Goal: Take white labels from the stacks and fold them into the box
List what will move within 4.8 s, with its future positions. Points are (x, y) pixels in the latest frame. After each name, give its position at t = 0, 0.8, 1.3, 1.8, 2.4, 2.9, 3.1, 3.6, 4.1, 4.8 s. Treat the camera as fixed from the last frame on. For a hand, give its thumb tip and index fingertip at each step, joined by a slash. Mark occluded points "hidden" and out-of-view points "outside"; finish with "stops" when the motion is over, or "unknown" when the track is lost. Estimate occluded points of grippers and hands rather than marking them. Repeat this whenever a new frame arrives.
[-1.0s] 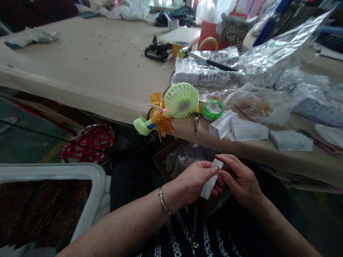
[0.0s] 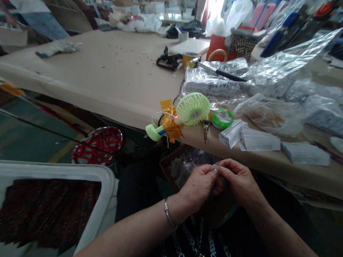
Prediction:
bunch of white labels: (214, 171) (203, 155) (204, 151) (204, 152) hidden hidden hidden hidden hidden hidden
bunch of white labels: hidden hidden hidden hidden hidden (233, 144) (235, 148) (227, 171) (231, 175) (229, 177)
left hand: (223, 169)/(223, 180) (202, 148)/(206, 152) (202, 146)/(206, 150) (202, 147)/(206, 152) (191, 157)/(197, 157) (204, 169)/(207, 174) (219, 164)/(221, 171) (235, 161)/(236, 164) (237, 165)/(241, 168) (238, 167)/(239, 169)
right hand: (218, 168)/(217, 170) (205, 149)/(206, 152) (206, 146)/(206, 149) (207, 149)/(206, 150) (225, 126)/(226, 120) (234, 151)/(232, 147) (238, 156)/(233, 155) (252, 160)/(254, 146) (251, 174)/(245, 172) (247, 181)/(245, 171)

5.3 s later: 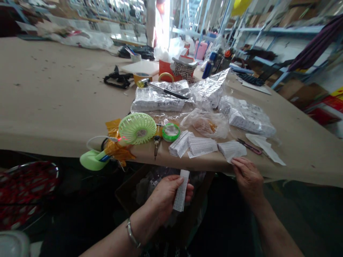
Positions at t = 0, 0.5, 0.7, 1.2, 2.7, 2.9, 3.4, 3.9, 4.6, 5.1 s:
bunch of white labels: (181, 191) (177, 190) (176, 190) (176, 189) (169, 204) (167, 206) (161, 197) (154, 175) (155, 170) (154, 171)
left hand: (185, 179)/(186, 181) (185, 179)/(182, 182) (181, 178)/(179, 182) (182, 180)/(181, 185) (177, 189)/(179, 195) (175, 187)/(178, 195) (165, 184)/(169, 194) (151, 171)/(157, 173) (152, 165)/(157, 168) (151, 167)/(156, 170)
right hand: (234, 166)/(231, 161) (182, 204)/(174, 205) (180, 205)/(173, 206) (181, 208)/(172, 206) (177, 192)/(171, 179) (175, 193)/(170, 181) (163, 184)/(166, 186) (156, 170)/(159, 172) (158, 165)/(158, 167) (158, 169)/(158, 168)

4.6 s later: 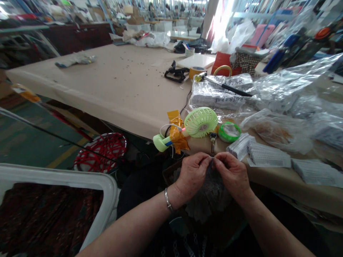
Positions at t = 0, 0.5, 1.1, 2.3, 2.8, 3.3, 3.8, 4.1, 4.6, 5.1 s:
bunch of white labels: hidden hidden (242, 154) (249, 190) (244, 193) (240, 196) (238, 191) (235, 191) (236, 199) (237, 214)
left hand: (210, 159)/(214, 163) (209, 160)/(213, 165) (212, 176)/(216, 179) (258, 181)/(259, 185) (255, 183)/(255, 187) (248, 185)/(248, 188) (249, 182)/(244, 185) (244, 179)/(240, 184) (243, 186)/(247, 192) (258, 208)/(252, 215)
right hand: (215, 160)/(214, 162) (216, 164)/(214, 163) (242, 164)/(240, 160) (261, 192)/(255, 189) (271, 197)/(272, 186) (321, 195)/(315, 184) (243, 203)/(234, 197) (240, 204)/(230, 198) (246, 189)/(244, 183) (241, 207)/(230, 190)

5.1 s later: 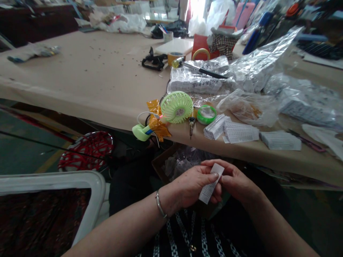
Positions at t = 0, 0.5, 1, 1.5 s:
bunch of white labels: (211, 183) (204, 191) (201, 201) (195, 184)
left hand: (225, 175)/(223, 182) (217, 182)/(216, 190) (214, 192)/(214, 198) (202, 176)/(204, 185)
right hand: (214, 178)/(207, 166) (210, 184)/(205, 166) (207, 191)/(201, 177) (199, 173)/(199, 174)

